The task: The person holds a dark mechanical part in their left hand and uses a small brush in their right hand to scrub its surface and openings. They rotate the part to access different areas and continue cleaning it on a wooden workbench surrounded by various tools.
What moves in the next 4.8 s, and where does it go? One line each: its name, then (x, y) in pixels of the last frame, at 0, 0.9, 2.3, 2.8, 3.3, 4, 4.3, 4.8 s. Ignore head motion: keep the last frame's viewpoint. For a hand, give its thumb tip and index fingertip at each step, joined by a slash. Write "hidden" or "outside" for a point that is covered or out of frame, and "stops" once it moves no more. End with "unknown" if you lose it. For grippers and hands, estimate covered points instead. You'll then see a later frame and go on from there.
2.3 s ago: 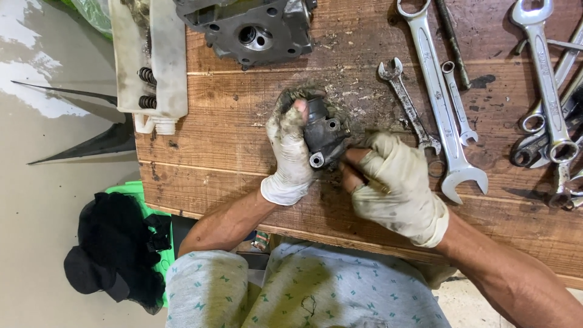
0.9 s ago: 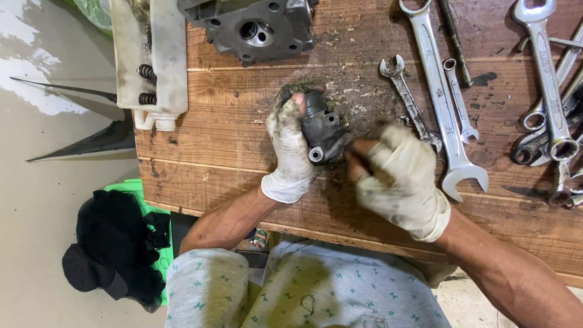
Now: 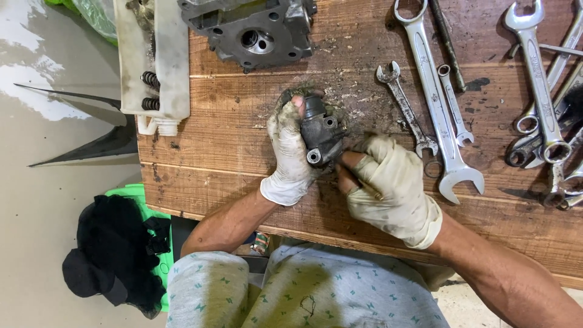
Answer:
small thin brush: (359, 180) (366, 162) (364, 171) (361, 173) (358, 177) (362, 173) (364, 174) (359, 177)
left hand: (296, 105)/(304, 105) (297, 95)/(315, 96) (295, 91)/(315, 95) (298, 96)/(313, 98) (301, 93)/(317, 96) (300, 93)/(318, 96) (299, 95)/(316, 97) (302, 90)/(320, 95)
right hand: (343, 162)/(342, 161) (354, 150)/(352, 148) (349, 156)/(349, 149) (343, 156)/(344, 149) (341, 160)/(344, 154) (346, 155)/(345, 148) (344, 158)/(342, 150) (342, 160)/(338, 150)

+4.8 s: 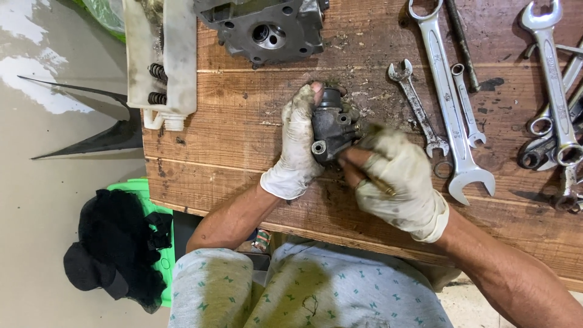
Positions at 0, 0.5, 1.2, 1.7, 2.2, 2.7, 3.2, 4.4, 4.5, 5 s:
dark intake manifold part: (332, 128) (334, 127) (334, 129) (333, 129) (333, 127) (334, 123) (336, 123) (340, 133) (342, 147) (338, 182)
small thin brush: (369, 176) (372, 175) (374, 176) (375, 174) (375, 174) (375, 181) (368, 180) (443, 169) (451, 162) (410, 151)
left hand: (313, 86)/(329, 91) (324, 87)/(337, 92) (326, 86)/(338, 91) (313, 87)/(327, 93) (318, 88)/(332, 92) (321, 78)/(340, 86) (338, 75)/(352, 90) (321, 86)/(356, 100) (318, 102)/(366, 111) (311, 158)/(369, 129)
right hand: (352, 158)/(349, 148) (356, 160)/(349, 149) (352, 159)/(350, 153) (355, 153)/(355, 152) (358, 155)/(357, 152) (349, 159)/(343, 149) (345, 159)/(335, 143) (412, 135)/(418, 127) (421, 126)/(423, 125) (372, 127)/(386, 127)

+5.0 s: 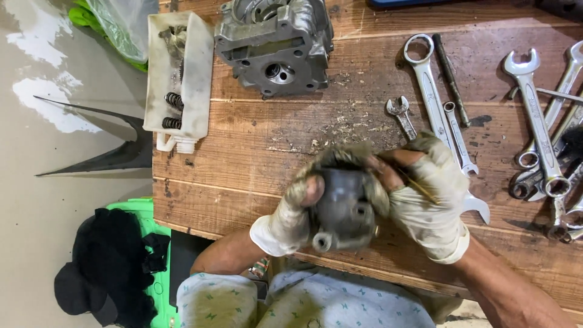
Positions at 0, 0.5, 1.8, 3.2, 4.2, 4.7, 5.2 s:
dark intake manifold part: (342, 207) (333, 138) (332, 134) (336, 137) stops
small thin brush: (408, 179) (379, 185) (400, 174) (374, 170) (374, 176) (383, 175) (375, 176)
left hand: (318, 184)/(370, 158) (317, 128)/(333, 98) (319, 110)/(322, 86) (337, 126)/(343, 104) (339, 125)/(334, 99) stops
right hand: (373, 157)/(385, 156) (386, 165)/(366, 148) (379, 156)/(377, 152) (357, 160)/(364, 166) (363, 169)/(362, 166) (372, 166)/(373, 165) (367, 165)/(366, 164)

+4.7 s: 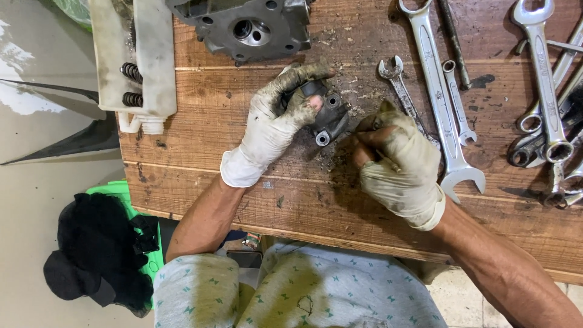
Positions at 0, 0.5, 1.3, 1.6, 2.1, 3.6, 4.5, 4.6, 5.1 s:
dark intake manifold part: (325, 111) (325, 112) (325, 113) (326, 114) (326, 116) (325, 115) (325, 116) (325, 116) (337, 218)
small thin brush: (376, 151) (367, 152) (373, 148) (373, 147) (368, 146) (376, 144) (374, 145) (373, 147) (413, 134)
left hand: (324, 95)/(317, 64) (324, 95)/(320, 65) (327, 98)/(324, 70) (326, 98)/(323, 70) (326, 98)/(324, 72) (330, 102)/(326, 76) (328, 101)/(324, 75) (327, 101)/(324, 74) (300, 224)/(344, 157)
right hand: (364, 141)/(365, 141) (358, 139)/(357, 139) (353, 142)/(357, 135) (348, 133)/(356, 138) (354, 130)/(359, 126) (359, 129)/(360, 132) (345, 140)/(352, 130) (348, 143)/(353, 136) (383, 116)/(392, 110)

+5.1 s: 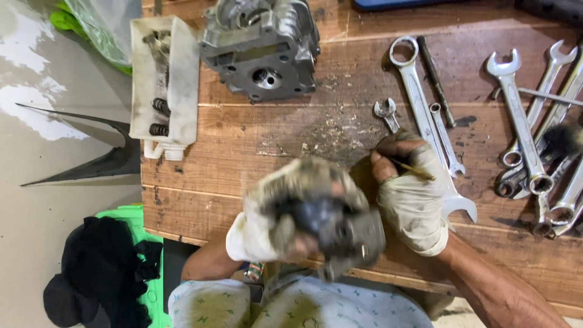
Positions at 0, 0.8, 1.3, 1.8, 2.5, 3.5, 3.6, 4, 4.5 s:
dark intake manifold part: (335, 232) (309, 148) (304, 146) (302, 144) (301, 145) (298, 146) (296, 148) (290, 147) (287, 146)
small thin brush: (404, 166) (381, 162) (349, 142) (347, 148) (347, 148) (354, 152) (357, 148) (355, 159) (349, 162)
left hand: (303, 234)/(342, 182) (314, 137)/(302, 113) (315, 133)/(296, 113) (312, 128)/(296, 116) (308, 128)/(297, 117) (306, 130)/(296, 114) (305, 130)/(293, 110) (299, 153)/(291, 110) (303, 167)/(294, 110)
right hand: (378, 150)/(385, 145) (364, 157)/(368, 145) (359, 164)/(356, 147) (359, 179)/(352, 160) (353, 188)/(349, 165) (352, 186)/(355, 174) (362, 175)/(356, 165) (373, 173)/(368, 157) (376, 172)/(364, 158)

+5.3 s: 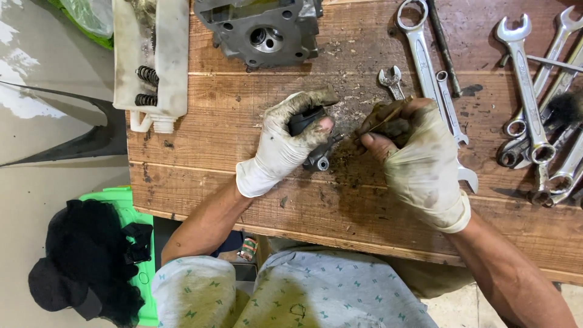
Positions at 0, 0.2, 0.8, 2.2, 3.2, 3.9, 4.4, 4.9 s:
dark intake manifold part: (312, 135) (313, 136) (313, 137) (313, 138) (309, 141) (313, 146) (316, 150) (315, 152)
small thin brush: (381, 123) (371, 135) (356, 147) (348, 144) (356, 175) (344, 151) (355, 145) (357, 143)
left hand: (332, 123)/(334, 101) (329, 120)/(330, 105) (333, 119)/(328, 104) (330, 116)/(328, 107) (324, 122)/(318, 105) (336, 144)/(323, 121) (336, 153)/(322, 130) (335, 164)/(323, 126)
right hand: (367, 137)/(394, 114) (358, 140)/(379, 127) (354, 144)/(356, 139) (352, 154)/(347, 143) (354, 183)/(344, 154) (358, 158)/(345, 159) (370, 149)/(358, 148) (372, 143)/(370, 154)

